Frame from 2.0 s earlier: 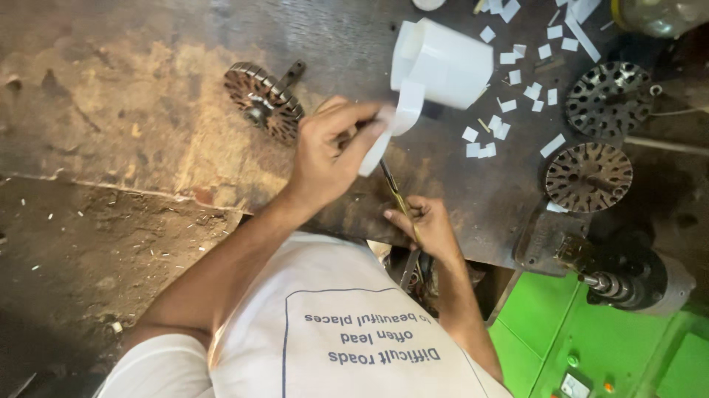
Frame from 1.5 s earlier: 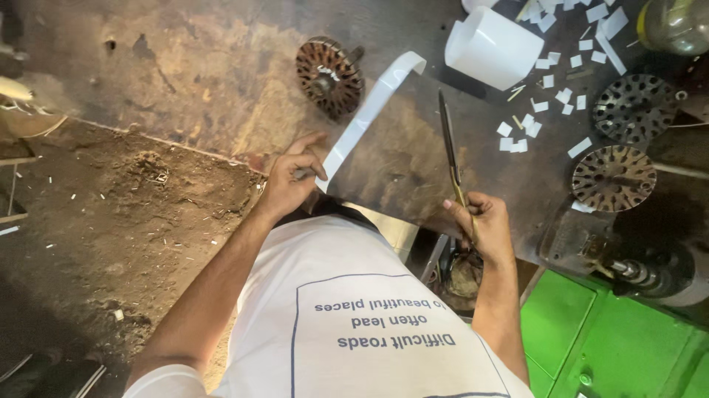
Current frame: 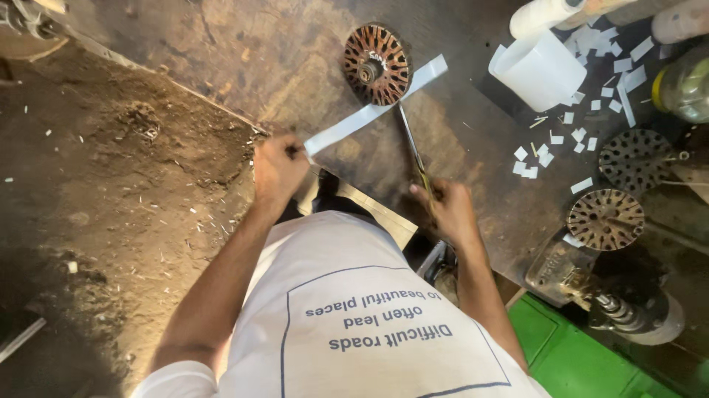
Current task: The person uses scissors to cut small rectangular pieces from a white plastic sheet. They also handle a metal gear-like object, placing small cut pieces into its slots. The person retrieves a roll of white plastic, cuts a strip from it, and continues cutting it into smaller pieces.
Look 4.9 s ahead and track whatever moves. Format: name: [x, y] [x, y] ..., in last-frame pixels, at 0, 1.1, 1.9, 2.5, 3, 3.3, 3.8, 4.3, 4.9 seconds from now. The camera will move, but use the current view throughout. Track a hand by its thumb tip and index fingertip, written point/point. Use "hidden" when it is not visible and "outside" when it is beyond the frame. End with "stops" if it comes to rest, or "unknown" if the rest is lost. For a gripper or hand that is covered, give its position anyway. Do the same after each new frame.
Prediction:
brass-handled scissors: [420, 168] [373, 189] [372, 189] [374, 189] [375, 189] [372, 189] [373, 189] [377, 224] [364, 212]
long white plastic strip: [374, 109] [377, 120] [377, 120] [377, 120] [377, 120] [373, 123] [369, 123] stops
small white plastic rectangle: hidden hidden [291, 204] [303, 196] [306, 175] [314, 170] [321, 166] stops
left hand: [299, 150]/[304, 146] [289, 170]/[296, 148] [300, 197]/[288, 181] [302, 183]/[298, 181] [306, 176]/[300, 166] [311, 172]/[310, 163] [319, 169]/[316, 162] stops
right hand: [416, 192]/[427, 200] [373, 216]/[387, 231] [377, 218]/[391, 229] [378, 217]/[391, 229] [379, 218]/[393, 229] [377, 222]/[389, 231] [377, 222]/[388, 231] [398, 248]/[399, 259] [376, 239]/[383, 250]

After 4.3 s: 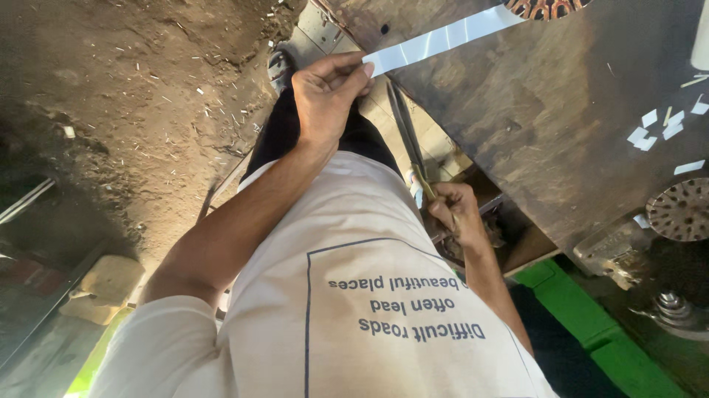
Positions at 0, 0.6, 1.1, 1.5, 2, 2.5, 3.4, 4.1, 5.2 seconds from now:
brass-handled scissors: [415, 160] [406, 142] [407, 139] [426, 138] [454, 125] [464, 130] [460, 128] [437, 119] [414, 139]
long white plastic strip: [460, 32] [467, 31] [469, 32] [507, 78] [507, 78] [481, 75] [463, 28] [424, 47] [434, 39]
small white plastic rectangle: [372, 64] [376, 64] [378, 65] [371, 55] [382, 91] [392, 122] hidden [365, 92] [359, 76]
small white plastic rectangle: hidden hidden hidden [375, 55] [425, 6] stops
left hand: [368, 69]/[365, 56] [371, 70]/[368, 57] [374, 70]/[371, 58] [374, 54]/[367, 44] [383, 99]/[372, 93] [406, 144]/[396, 136] [422, 52]/[418, 35] [360, 101]/[353, 87] [357, 80]/[351, 69]
right hand: [431, 200]/[426, 207] [410, 183]/[412, 193] [400, 186]/[413, 196] [416, 180]/[417, 187] [461, 163]/[443, 180] [462, 168]/[456, 182] [444, 157]/[458, 171] [442, 155]/[452, 170] [429, 180]/[435, 194]

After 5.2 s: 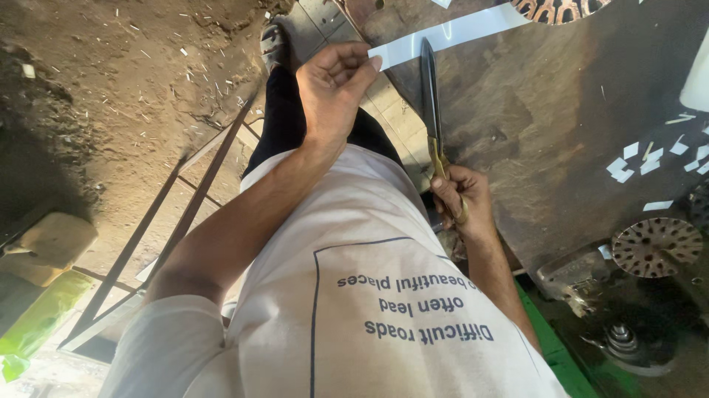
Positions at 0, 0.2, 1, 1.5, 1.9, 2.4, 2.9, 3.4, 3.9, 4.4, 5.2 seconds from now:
brass-handled scissors: [434, 133] [437, 131] [449, 137] [442, 140] [510, 144] [565, 120] stops
long white plastic strip: [465, 29] [466, 28] [443, 35] [648, 87] [648, 87] [648, 87] [475, 77] outside outside outside [462, 1]
small white plastic rectangle: [378, 57] [377, 58] [382, 60] [383, 61] [440, 11] [428, 57] [412, 57] [400, 58] [393, 46] [371, 65] [388, 37]
small white plastic rectangle: hidden hidden hidden [391, 60] [451, 10] outside stops
left hand: [375, 62]/[370, 48] [376, 63]/[370, 48] [379, 64]/[373, 53] [381, 66]/[375, 55] [427, 12]/[435, 2] [424, 60]/[432, 45] [420, 117]/[430, 112] [403, 58]/[404, 52] [394, 44]/[395, 37] [373, 59]/[376, 52] [385, 42]/[379, 30]
right hand: [432, 176]/[435, 192] [432, 175]/[436, 192] [430, 189]/[421, 198] [409, 189]/[420, 198] [458, 187]/[451, 202] [586, 116]/[618, 99] [512, 80]/[510, 71] outside outside [434, 63]/[452, 13] [431, 68]/[451, 18]

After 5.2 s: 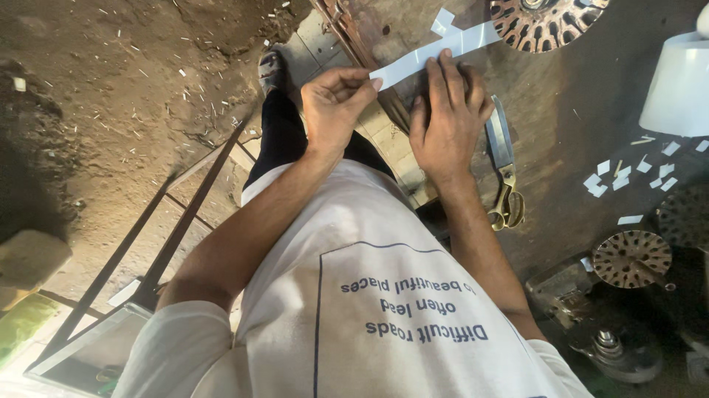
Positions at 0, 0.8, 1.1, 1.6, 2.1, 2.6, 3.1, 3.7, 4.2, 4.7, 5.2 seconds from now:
brass-handled scissors: [505, 166] [505, 166] [505, 169] [520, 169] [455, 192] [424, 150] [423, 158] hidden hidden hidden hidden
long white plastic strip: [443, 49] [453, 55] [453, 57] [485, 61] [503, 60] [491, 64] outside stops
small white plastic rectangle: [379, 78] [379, 77] [375, 79] [376, 80] [383, 78] [382, 81] [382, 80] [509, 89] [551, 103] [543, 132] [588, 122]
small white plastic rectangle: hidden hidden hidden hidden hidden hidden [385, 79] [514, 89] [558, 105] [547, 134] [596, 126]
left hand: [376, 83]/[371, 73] [376, 82]/[372, 74] [372, 80]/[368, 74] [373, 79]/[370, 75] [380, 82]/[375, 77] [380, 83]/[376, 77] [381, 82]/[376, 76] [523, 112]/[524, 93] [558, 130]/[569, 114] [558, 150]/[583, 128] [595, 144]/[625, 111]
right hand: [418, 105]/[434, 63] [425, 110]/[445, 68] [497, 191]/[504, 170] [493, 217]/[513, 188] [468, 230]/[450, 235] [416, 192]/[417, 207] [408, 203]/[421, 213] [530, 123]/[565, 101] [597, 134]/[632, 108] [598, 147]/[621, 106] [620, 193]/[590, 170]

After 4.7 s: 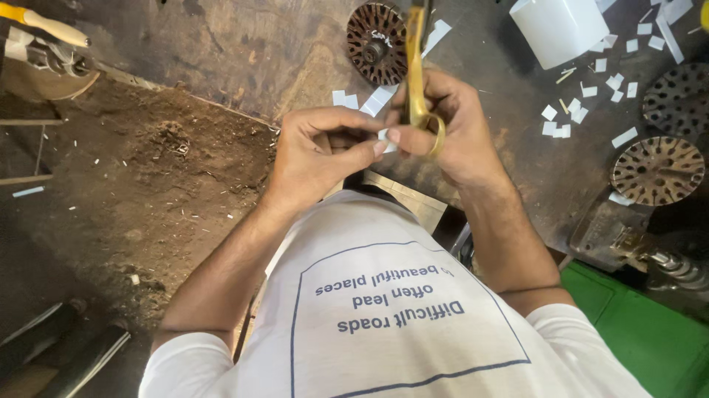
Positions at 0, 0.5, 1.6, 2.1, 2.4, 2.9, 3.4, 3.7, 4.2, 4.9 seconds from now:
brass-handled scissors: [417, 61] [459, 79] [385, 157] [381, 150] [368, 147] [392, 158] [381, 186] [381, 187] [376, 185] [373, 186]
long white plastic strip: [388, 92] [388, 92] [388, 92] [388, 92] [388, 92] [388, 92] [323, 110] [339, 112] [350, 110] [367, 103]
small white plastic rectangle: [387, 139] [378, 123] [358, 91] [354, 89] [343, 97] [326, 106] [333, 98] [333, 98] [333, 98] [327, 100]
small white plastic rectangle: [388, 139] [342, 129] [299, 107] [307, 103] [313, 106] [314, 109] [319, 105] stops
left hand: [378, 146]/[380, 127] [356, 135]/[352, 113] [331, 109]/[321, 91] [328, 107]/[321, 84] [329, 104]/[324, 88] [308, 112]/[311, 98] [315, 192]/[320, 171] [322, 170]/[319, 163] [328, 163]/[321, 157] [316, 128]/[316, 104]
right hand: [394, 131]/[397, 102] [446, 146]/[439, 142] [420, 237]/[394, 210] [392, 219]/[391, 205] [384, 201]/[387, 198] [414, 193]/[408, 202] [408, 209]/[414, 222] [402, 209]/[412, 221] [397, 209]/[407, 221] [393, 212]/[404, 223]

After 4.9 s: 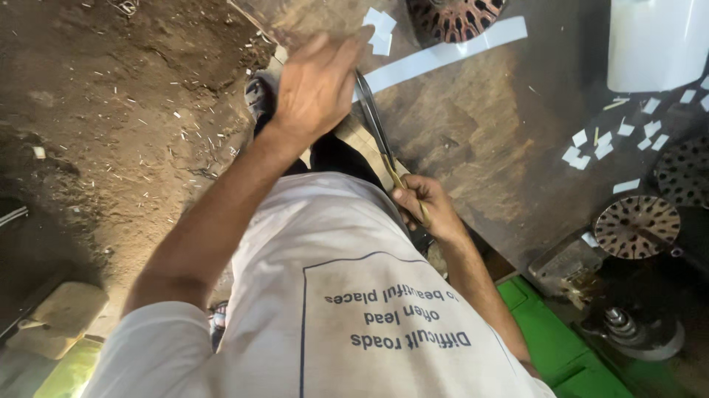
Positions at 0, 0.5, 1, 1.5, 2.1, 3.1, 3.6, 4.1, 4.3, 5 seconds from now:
brass-handled scissors: [385, 155] [387, 157] [387, 155] [390, 157] [389, 157] [388, 158] [388, 180] [379, 168] [378, 167] [378, 142]
long white plastic strip: [441, 55] [441, 55] [441, 55] [441, 55] [427, 63] [431, 62] [404, 68] [405, 68] [401, 69] [444, 83]
small white plastic rectangle: [374, 22] [355, 42] [343, 52] [316, 81] [339, 104] [344, 102] [343, 99] [342, 97] [341, 98] [360, 104]
left hand: [352, 58]/[367, 27] [331, 77]/[351, 51] [324, 93]/[337, 60] [323, 88]/[324, 86] [336, 109]/[331, 94] [340, 104]/[336, 96] [339, 100]/[335, 91] [340, 99]/[336, 92] [340, 100]/[337, 93] [353, 104]/[351, 97]
right hand: [395, 191]/[401, 205] [396, 193]/[400, 205] [397, 193]/[403, 205] [399, 191]/[404, 206] [398, 190]/[403, 204] [400, 192]/[402, 206] [408, 213]/[409, 227] [385, 209]/[393, 218] [384, 213]/[394, 219] [410, 180]/[383, 194]

